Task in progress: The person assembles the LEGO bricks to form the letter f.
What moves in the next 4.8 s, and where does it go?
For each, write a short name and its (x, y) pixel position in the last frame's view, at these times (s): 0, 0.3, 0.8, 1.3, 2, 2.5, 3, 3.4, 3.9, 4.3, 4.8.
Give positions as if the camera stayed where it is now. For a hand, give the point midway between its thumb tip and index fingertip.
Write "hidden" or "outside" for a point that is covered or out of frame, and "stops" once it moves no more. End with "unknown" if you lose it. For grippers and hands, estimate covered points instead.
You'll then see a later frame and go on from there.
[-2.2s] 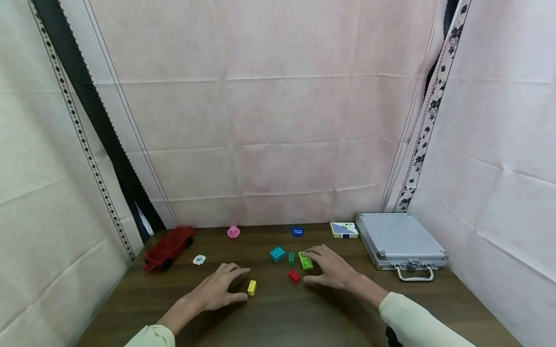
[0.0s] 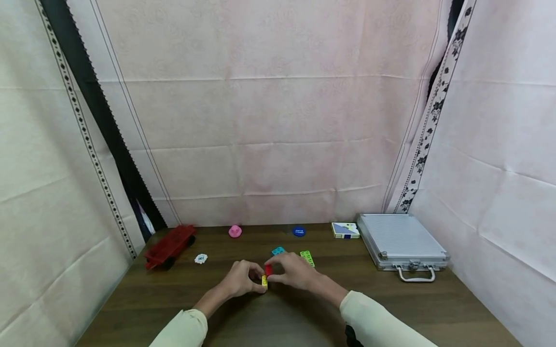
long lime green LEGO brick: (308, 258) (308, 258) (308, 258) (308, 258) (308, 258) (308, 258) (306, 259) (310, 260) (312, 262) (296, 260) (275, 267)
right hand: (264, 272) (262, 275) (261, 276) (260, 278) (273, 264) (304, 250) (303, 259) (308, 259) (307, 261) (291, 260) (270, 268)

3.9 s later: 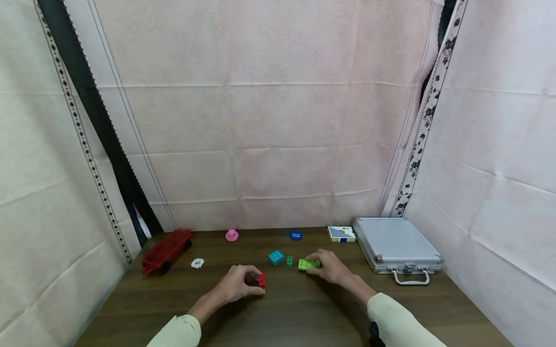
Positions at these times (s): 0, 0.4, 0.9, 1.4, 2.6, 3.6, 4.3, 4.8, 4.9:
long lime green LEGO brick: (308, 264) (292, 263) (271, 270) (266, 276) stops
right hand: (304, 265) (288, 263) (267, 272) (261, 278) (260, 278) (288, 259) (286, 264) (284, 262) (282, 261)

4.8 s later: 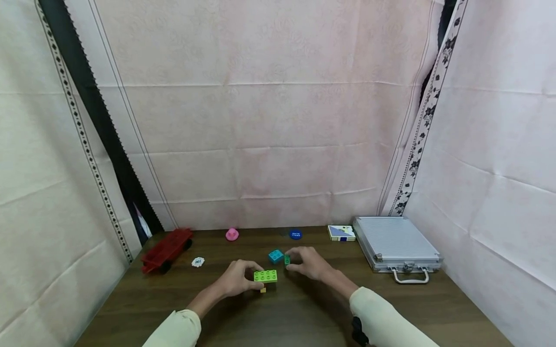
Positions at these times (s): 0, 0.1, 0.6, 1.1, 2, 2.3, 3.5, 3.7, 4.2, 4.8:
small dark green LEGO brick: (288, 260) (285, 260) (275, 262) (266, 269) (262, 272) stops
right hand: (284, 261) (282, 260) (272, 264) (262, 270) (259, 273) (258, 274) (272, 255) (278, 252) (277, 255) (275, 258)

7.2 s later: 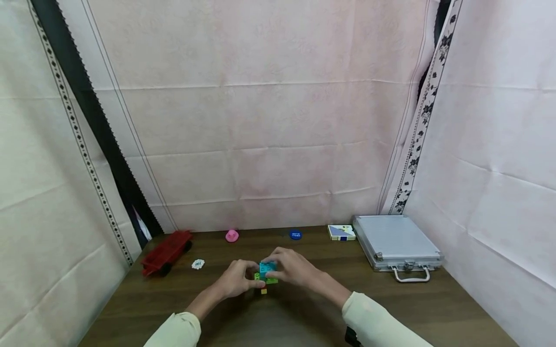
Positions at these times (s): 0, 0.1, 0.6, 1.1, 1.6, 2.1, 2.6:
small yellow LEGO brick: (263, 292) (264, 292) (263, 292) (264, 292) (268, 292) (278, 290) (280, 288)
small red LEGO brick: (264, 288) (264, 288) (264, 288) (264, 288) (269, 287) (279, 281) (280, 280)
long lime green LEGO brick: (266, 280) (266, 279) (267, 280) (266, 279) (270, 279) (279, 274) (279, 272)
square turquoise LEGO brick: (268, 269) (268, 270) (268, 270) (268, 270) (271, 267) (281, 262) (282, 260)
left hand: (263, 279) (263, 278) (263, 280) (263, 279) (267, 277) (273, 270) (276, 267)
right hand: (262, 270) (262, 269) (262, 271) (264, 271) (270, 267) (279, 261) (283, 263)

